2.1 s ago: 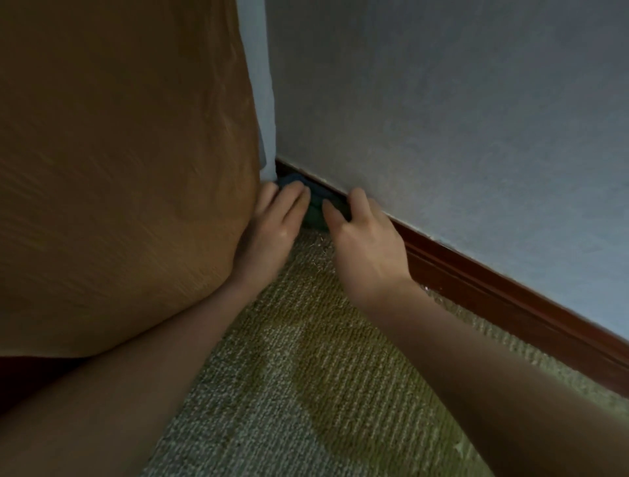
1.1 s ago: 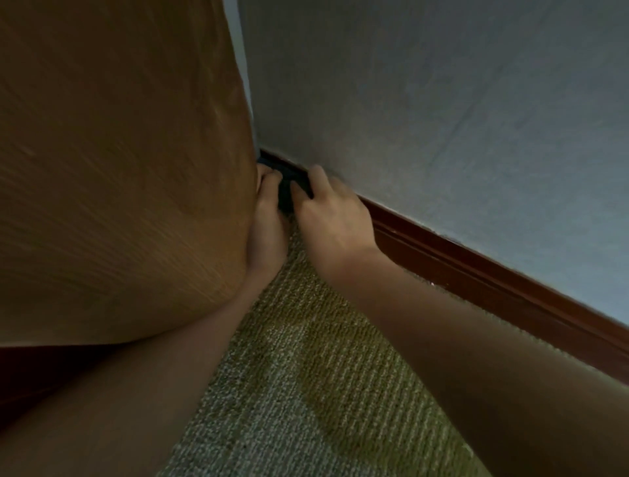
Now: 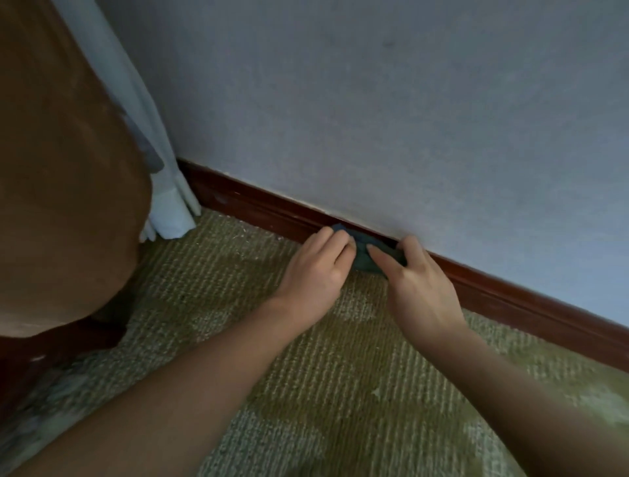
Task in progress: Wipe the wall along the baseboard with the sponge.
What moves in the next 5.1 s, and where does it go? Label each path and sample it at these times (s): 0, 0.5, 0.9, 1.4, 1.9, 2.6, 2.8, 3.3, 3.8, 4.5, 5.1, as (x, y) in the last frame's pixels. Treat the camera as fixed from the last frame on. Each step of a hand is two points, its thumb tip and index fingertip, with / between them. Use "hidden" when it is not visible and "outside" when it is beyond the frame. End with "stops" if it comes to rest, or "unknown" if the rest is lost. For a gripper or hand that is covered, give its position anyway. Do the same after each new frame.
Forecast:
green sponge: (366, 250) (295, 227) (240, 207) (310, 231) (370, 253) (246, 207) (205, 189) (255, 208) (344, 241) (370, 242) (410, 266)
left hand: (337, 249)/(342, 241) (264, 235)/(279, 218) (200, 233)/(219, 197) (284, 234)/(291, 220) (333, 276)/(350, 249) (216, 221)/(227, 200) (178, 223)/(187, 184) (232, 218)/(240, 197) (323, 242)/(324, 231) (347, 233)/(350, 222) (393, 270)/(394, 255)
right hand: (407, 302)/(385, 258) (322, 245)/(306, 202) (264, 221)/(247, 190) (343, 266)/(322, 221) (406, 289)/(386, 247) (270, 214)/(254, 187) (221, 186)/(216, 175) (284, 219)/(276, 215) (384, 281)/(369, 242) (405, 282)/(397, 242) (450, 313)/(437, 269)

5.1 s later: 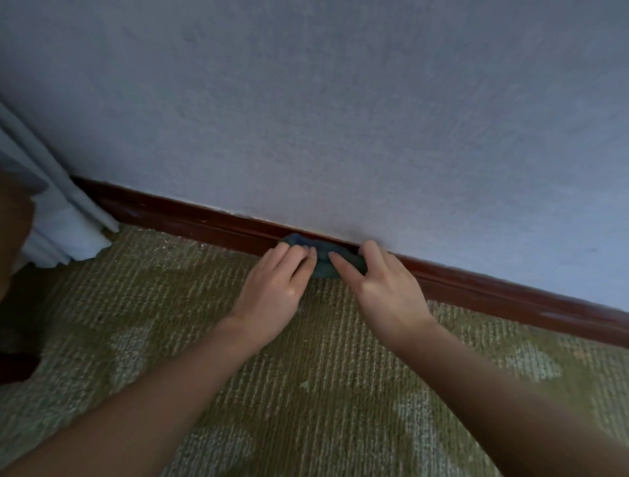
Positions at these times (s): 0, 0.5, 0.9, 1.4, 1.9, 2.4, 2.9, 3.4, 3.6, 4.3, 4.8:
green sponge: (322, 256) (389, 273) (404, 279) (462, 293) (482, 298) (511, 304) (569, 320) (578, 322) (596, 325) stops
left hand: (301, 261)/(306, 247) (365, 278)/(365, 271) (360, 301)/(377, 284) (420, 298)/(434, 289) (441, 302)/(456, 291) (465, 305)/(487, 297) (534, 317)/(536, 314) (535, 320)/(546, 315) (547, 327)/(564, 321) stops
right hand: (369, 296)/(348, 254) (437, 312)/(413, 271) (449, 320)/(428, 277) (505, 335)/(484, 289) (521, 339)/(508, 296) (548, 340)/(534, 300) (598, 349)/(583, 313) (617, 345)/(591, 313) outside/(612, 320) outside/(606, 323) outside/(606, 321)

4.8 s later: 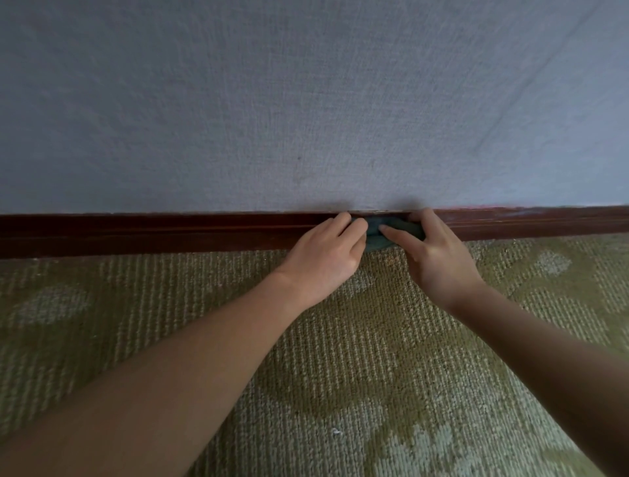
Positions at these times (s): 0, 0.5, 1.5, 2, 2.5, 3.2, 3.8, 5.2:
green sponge: (377, 233) (378, 232) (435, 229) (409, 232) (411, 236) (436, 231) (496, 229) (541, 227)
left hand: (340, 247)/(351, 234) (340, 254)/(352, 239) (415, 230)/(418, 222) (391, 230)/(400, 213) (387, 236)/(400, 218) (391, 246)/(408, 232) (457, 248)/(473, 233) (496, 242)/(522, 221)
right hand: (414, 250)/(390, 224) (410, 249)/(389, 226) (466, 244)/(443, 224) (431, 241)/(414, 222) (420, 236)/(414, 217) (473, 255)/(451, 225) (535, 247)/(512, 215) (562, 245)/(552, 219)

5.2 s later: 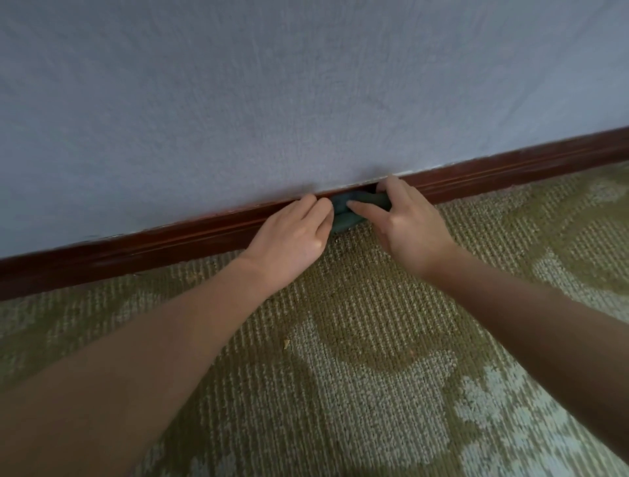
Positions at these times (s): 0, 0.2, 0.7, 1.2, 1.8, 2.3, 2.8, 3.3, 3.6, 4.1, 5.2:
green sponge: (346, 211) (354, 208) (350, 212) (325, 217) (330, 216) (377, 203) (428, 192) (452, 188) (507, 175) (556, 163) (588, 158)
left hand: (297, 238)/(317, 210) (313, 234)/(326, 211) (306, 233)/(319, 219) (271, 228)/(290, 207) (281, 236)/(292, 224) (328, 229)/(343, 208) (389, 216)/(402, 199) (410, 210)/(422, 193) (470, 189)/(480, 181) (507, 186)/(528, 168) (538, 180)/(556, 169)
right hand: (383, 226)/(358, 200) (391, 225)/(366, 196) (386, 227)/(365, 199) (352, 222)/(329, 192) (354, 227)/(335, 200) (408, 206)/(373, 180) (473, 210)/(442, 181) (496, 202)/(466, 171) (547, 190)/(517, 157) (588, 170)/(559, 150) (613, 167)/(585, 141)

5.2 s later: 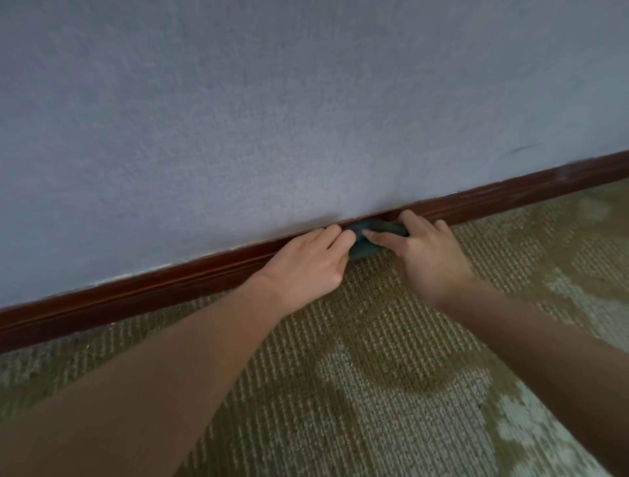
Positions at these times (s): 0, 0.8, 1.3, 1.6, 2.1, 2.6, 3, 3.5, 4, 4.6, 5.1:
green sponge: (366, 239) (353, 242) (311, 253) (324, 248) (389, 232) (386, 234) (387, 237) (388, 233) (433, 220) (482, 205) (531, 192)
left hand: (321, 263)/(336, 250) (310, 261)/(322, 254) (265, 280)/(280, 264) (277, 268)/(290, 258) (344, 255)/(359, 243) (368, 239)/(377, 224) (343, 259)/(354, 247) (348, 241)/(354, 234) (383, 252)/(404, 218) (436, 231)/(455, 206) (496, 212)/(503, 201)
right hand: (391, 247)/(362, 220) (378, 246)/(347, 216) (339, 258)/(307, 226) (355, 256)/(317, 224) (416, 238)/(385, 217) (411, 242)/(384, 214) (406, 241)/(388, 220) (414, 234)/(383, 213) (459, 226)/(426, 198) (508, 211)/(477, 183) (553, 201)/(523, 177)

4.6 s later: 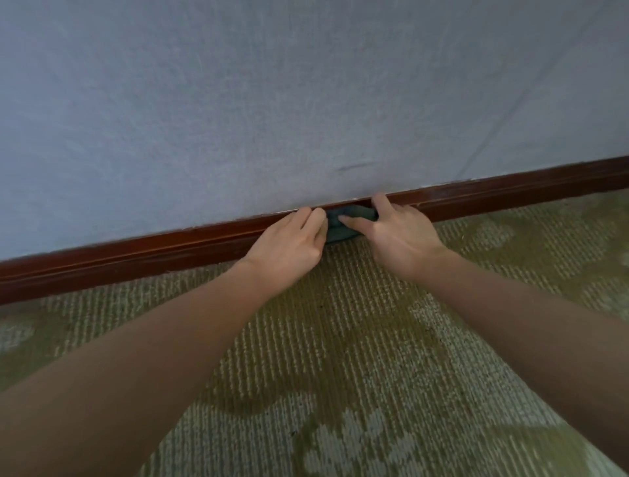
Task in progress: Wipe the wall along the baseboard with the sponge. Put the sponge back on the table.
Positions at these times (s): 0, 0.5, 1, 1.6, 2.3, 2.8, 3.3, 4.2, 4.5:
green sponge: (340, 223) (398, 213) (458, 204) (470, 204) (452, 205) (472, 203) (610, 166) hidden hidden
left hand: (291, 247)/(312, 223) (359, 232)/(369, 220) (442, 201)/(445, 194) (441, 208)/(447, 199) (421, 208)/(437, 194) (439, 208)/(455, 194) (524, 146)/(546, 134) unknown
right hand: (367, 232)/(337, 201) (421, 224)/(395, 197) (477, 217)/(452, 188) (489, 215)/(468, 184) (481, 215)/(451, 183) (493, 207)/(466, 180) (623, 179)/(626, 149) unknown

